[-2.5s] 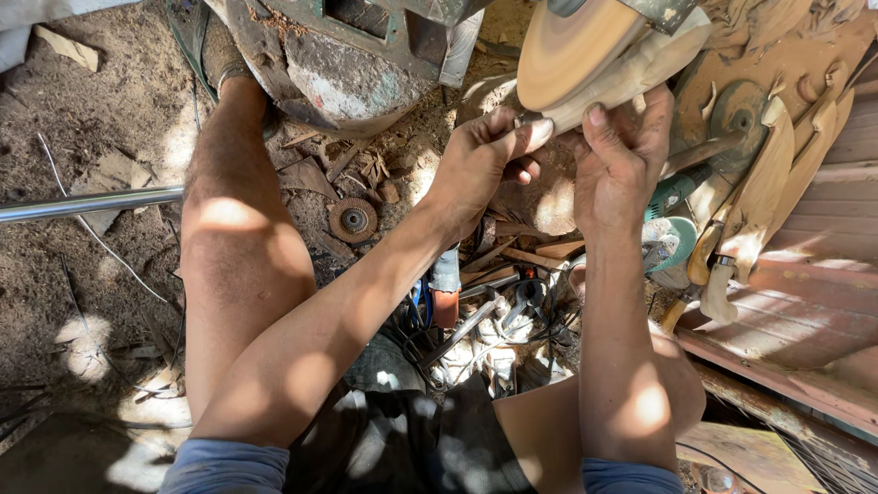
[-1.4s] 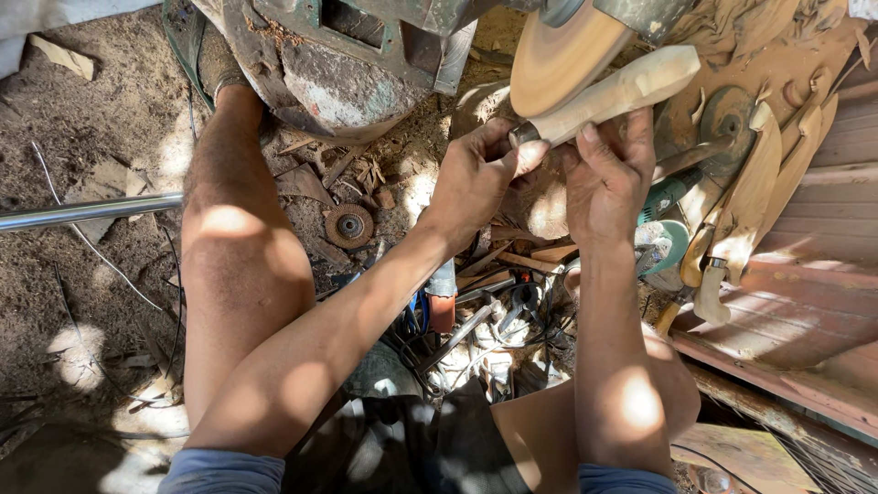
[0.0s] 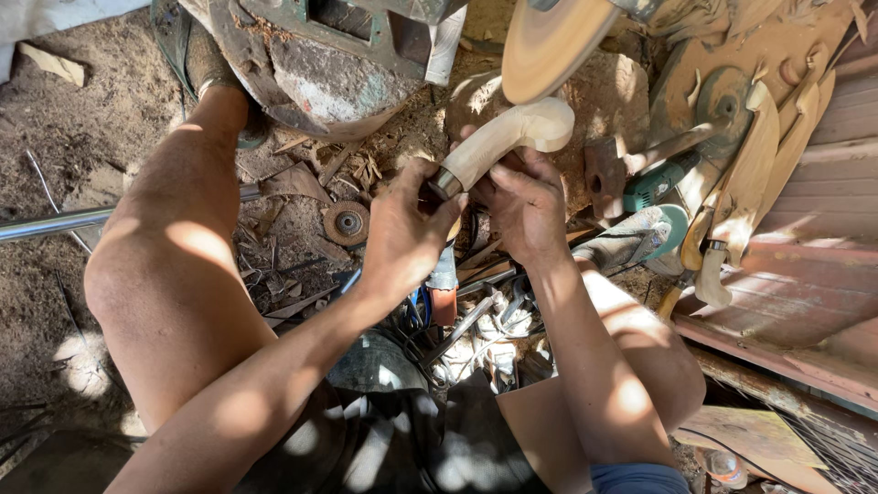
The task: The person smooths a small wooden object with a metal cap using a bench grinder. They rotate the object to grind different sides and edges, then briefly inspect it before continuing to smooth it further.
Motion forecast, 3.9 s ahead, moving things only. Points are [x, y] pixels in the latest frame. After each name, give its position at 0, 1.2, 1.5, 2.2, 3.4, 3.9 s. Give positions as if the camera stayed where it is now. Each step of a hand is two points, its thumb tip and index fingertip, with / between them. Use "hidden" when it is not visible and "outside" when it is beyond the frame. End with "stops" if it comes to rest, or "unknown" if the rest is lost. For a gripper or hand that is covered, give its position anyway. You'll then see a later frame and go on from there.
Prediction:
curved wooden handle with metal cap: [505, 134] [600, 88] [609, 75] [537, 114] [614, 86] [583, 102]
left hand: [458, 201]/[449, 182] [532, 149]/[532, 147] [534, 130]/[535, 135] [484, 159]/[486, 157] [541, 133]/[542, 131] [515, 137]/[513, 151]
right hand: [498, 173]/[494, 127] [581, 124]/[597, 84] [582, 107]/[606, 67] [527, 133]/[541, 87] [592, 118]/[625, 72] [564, 124]/[590, 86]

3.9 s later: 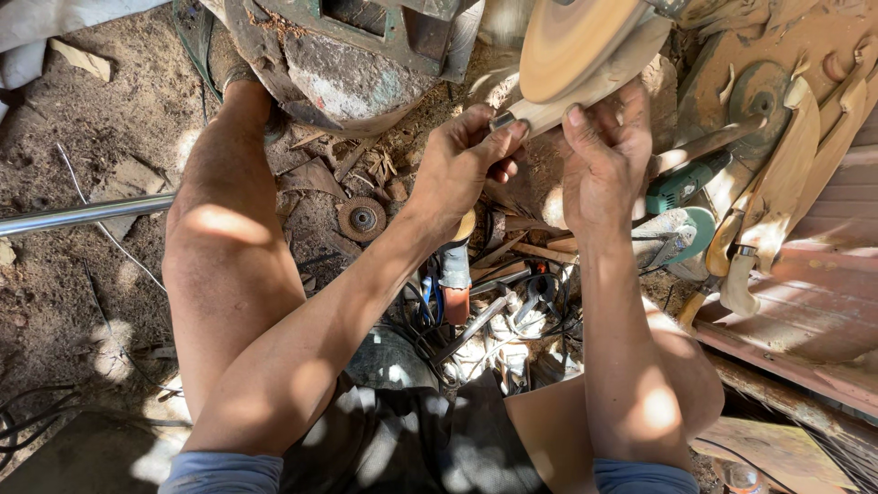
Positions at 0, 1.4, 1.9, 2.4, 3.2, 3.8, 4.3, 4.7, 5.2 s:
curved wooden handle with metal cap: [593, 88] [569, 119] [591, 113] [583, 107] [553, 103] [533, 118] [583, 88] [570, 121] [591, 100]
left hand: [520, 126]/[519, 140] [505, 176]/[494, 140] [563, 213]/[531, 181] [554, 199]/[529, 174] [514, 166]/[511, 165] [490, 189]/[482, 172] [519, 148]/[525, 139] [494, 158]/[510, 172] [521, 147]/[533, 147]
right hand: [572, 111]/[601, 71] [560, 154]/[561, 101] [598, 151]/[584, 95] [590, 146]/[593, 87] [567, 112]/[583, 55] [546, 135]/[552, 101] [588, 92]/[606, 54] [583, 127]/[599, 83] [593, 126]/[634, 59]

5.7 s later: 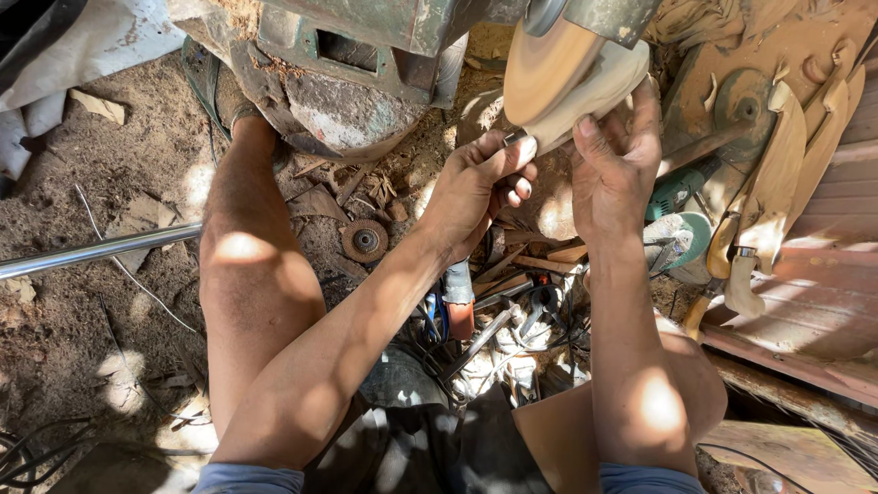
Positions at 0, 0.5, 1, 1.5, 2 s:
curved wooden handle with metal cap: [587, 100] [588, 97] [564, 111] [511, 134] [508, 163]
left hand: [521, 143]/[529, 150] [523, 138]/[531, 148] [496, 150]/[505, 156] [453, 170]/[458, 176] [453, 197]/[459, 176]
right hand: [584, 121]/[629, 62] [584, 119]/[627, 63] [555, 128]/[603, 68] [502, 150]/[558, 102] [498, 183]/[547, 128]

